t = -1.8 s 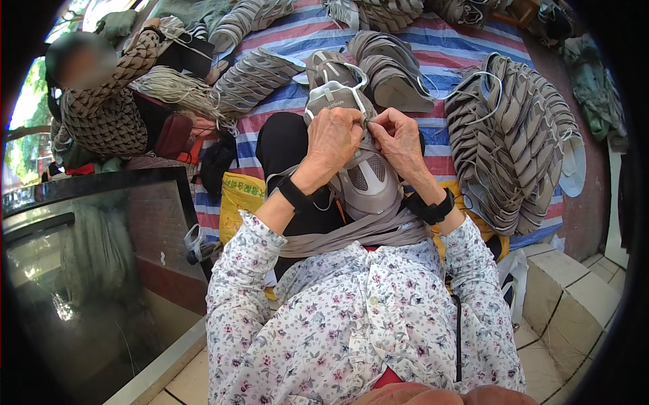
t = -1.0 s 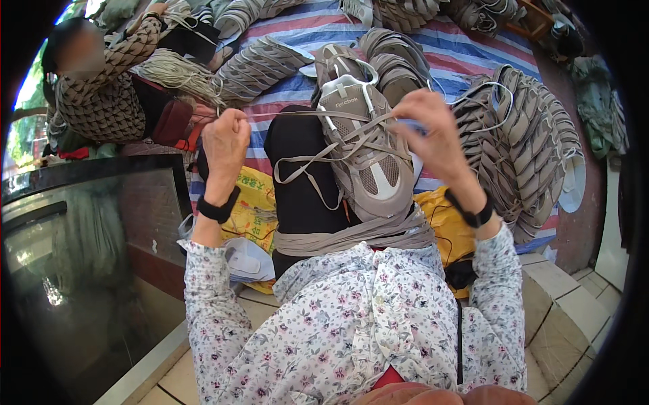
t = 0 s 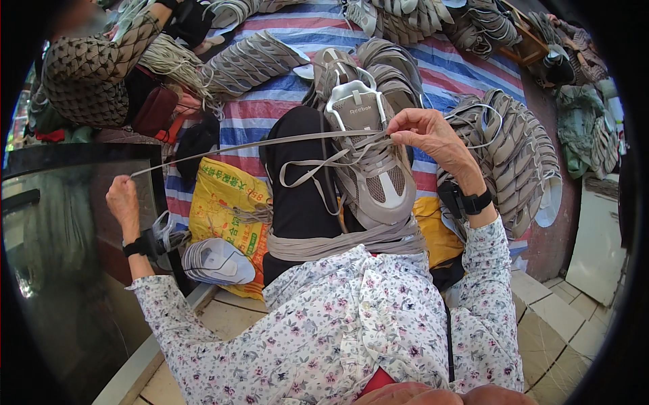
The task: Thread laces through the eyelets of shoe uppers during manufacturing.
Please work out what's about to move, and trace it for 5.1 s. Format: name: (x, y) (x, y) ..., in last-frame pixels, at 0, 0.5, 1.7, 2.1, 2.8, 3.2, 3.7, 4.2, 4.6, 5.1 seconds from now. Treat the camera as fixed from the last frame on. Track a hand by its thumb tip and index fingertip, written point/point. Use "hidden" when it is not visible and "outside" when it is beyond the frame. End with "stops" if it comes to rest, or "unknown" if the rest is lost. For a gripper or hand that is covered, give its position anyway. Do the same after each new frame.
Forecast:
left hand: (127, 178)/(126, 178) (257, 136)/(258, 129) (337, 137)/(333, 140) (334, 160)/(334, 161) (342, 138)/(342, 129) (345, 133)/(346, 121) (356, 152)/(353, 146) (361, 158)/(352, 155) (355, 152)/(347, 145) (352, 145)/(344, 144)
right hand: (394, 138)/(390, 132) (389, 135)/(390, 129) (417, 92)/(412, 93) (464, 78)/(462, 78) (405, 127)/(399, 112) (382, 133)/(381, 127) (391, 139)/(385, 133) (391, 154)/(391, 149) (395, 118)/(390, 114) (404, 108)/(397, 104)

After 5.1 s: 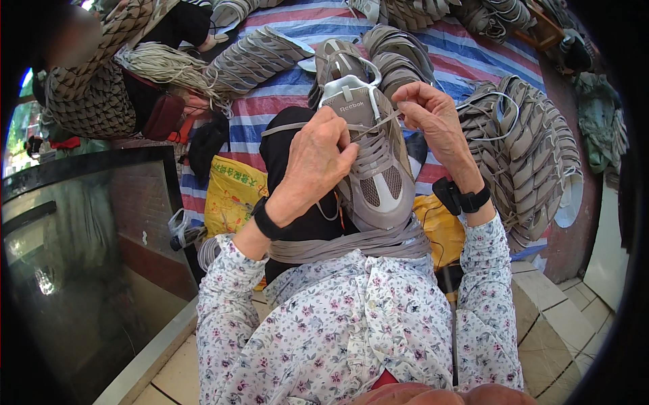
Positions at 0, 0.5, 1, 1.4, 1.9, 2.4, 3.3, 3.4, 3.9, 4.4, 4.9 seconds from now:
flat grey shoelace: (367, 142) (363, 141) (359, 144) (360, 145) (374, 134) (362, 141) (367, 143) (368, 142) (367, 141) (361, 142) (336, 142)
left hand: (348, 144)/(339, 144) (318, 147)/(312, 151) (285, 139)/(288, 157) (320, 114)/(320, 115) (364, 132)/(361, 124) (168, 99)/(178, 77) (138, 224)/(138, 217) (136, 226)/(135, 218) (151, 228)/(151, 220) (156, 233)/(156, 226) (194, 192)/(197, 183)
right hand: (403, 102)/(395, 97) (406, 89)/(401, 85) (378, 112)/(369, 103) (456, 84)/(431, 73) (583, 144)/(580, 129) (577, 141)/(575, 134) (422, 129)/(418, 122) (391, 130)/(388, 124) (379, 128)/(374, 126) (370, 134)/(361, 123) (351, 148)/(339, 140)

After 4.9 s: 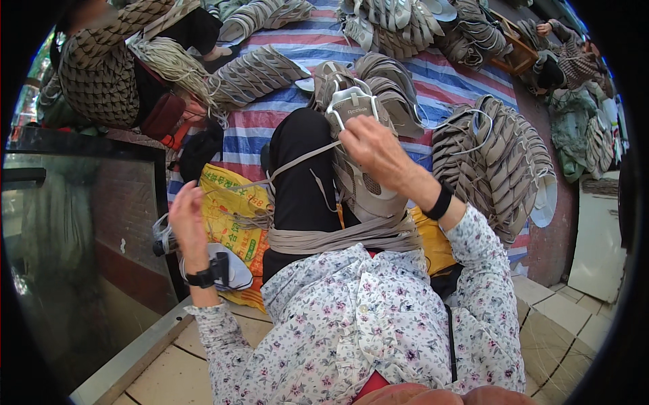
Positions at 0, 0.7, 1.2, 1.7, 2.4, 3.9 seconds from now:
flat grey shoelace: (337, 145) (361, 147) (366, 146) (364, 147) (367, 144) (361, 140)
left hand: (188, 188)/(192, 181) (320, 179)/(330, 186) (326, 137)/(324, 129) (343, 137)/(340, 142) (345, 134)/(339, 137) (343, 135)/(337, 133)
right hand: (352, 149)/(343, 139) (342, 186)/(336, 173) (307, 290)/(310, 284) (307, 297)/(309, 291) (308, 277)/(316, 274) (415, 113)/(408, 105)

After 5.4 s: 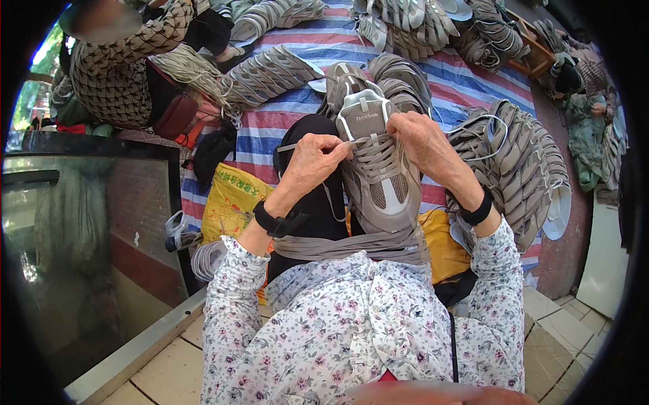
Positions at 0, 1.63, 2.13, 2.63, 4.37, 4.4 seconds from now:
left hand: (349, 145)/(346, 155) (158, 224)/(161, 223) (144, 228)/(145, 226) (165, 189)/(166, 186) (382, 122)/(381, 127) (382, 121)/(381, 127)
right hand: (399, 136)/(398, 130) (489, 134)/(484, 124) unknown

